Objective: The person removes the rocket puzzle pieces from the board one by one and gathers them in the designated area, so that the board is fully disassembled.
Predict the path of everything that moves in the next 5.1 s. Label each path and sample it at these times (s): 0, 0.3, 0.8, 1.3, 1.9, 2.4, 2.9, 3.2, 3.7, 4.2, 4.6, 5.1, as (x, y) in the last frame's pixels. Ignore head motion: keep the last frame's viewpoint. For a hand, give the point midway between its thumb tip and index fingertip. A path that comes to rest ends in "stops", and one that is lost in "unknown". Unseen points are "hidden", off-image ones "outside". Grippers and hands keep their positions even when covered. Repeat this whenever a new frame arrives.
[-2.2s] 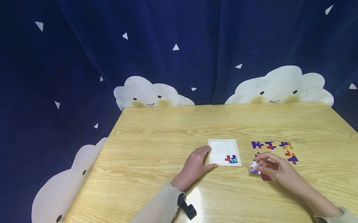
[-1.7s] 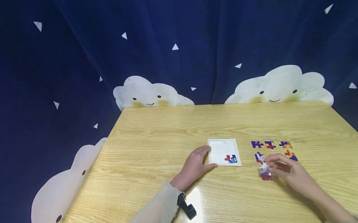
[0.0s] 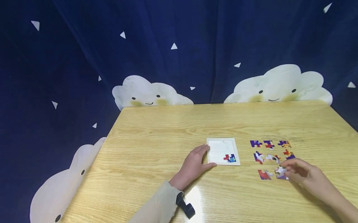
right hand: (284, 169) (284, 169) (285, 169) (283, 168) (284, 170) (285, 170) (282, 166) (270, 164) (252, 161) (239, 158) (232, 157) (230, 157)

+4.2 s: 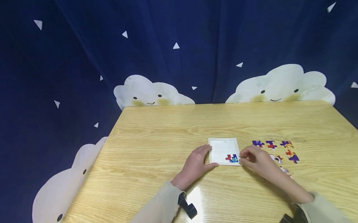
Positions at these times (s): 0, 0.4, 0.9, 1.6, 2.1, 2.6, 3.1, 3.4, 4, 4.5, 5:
red and blue puzzle piece: (232, 159) (232, 159) (232, 158) (232, 158) (232, 158) (231, 158) (232, 159) (235, 160) (242, 160) (250, 162) (260, 164)
right hand: (241, 159) (234, 157) (232, 157) (232, 159) (232, 158) (233, 156) (234, 156) (236, 156) (244, 158) (252, 158) (262, 159)

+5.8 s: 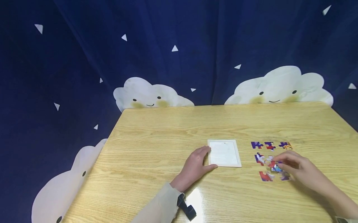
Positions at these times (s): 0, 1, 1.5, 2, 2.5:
red and blue puzzle piece: (275, 167) (294, 171) (301, 174) stops
right hand: (277, 161) (295, 166) (300, 168) stops

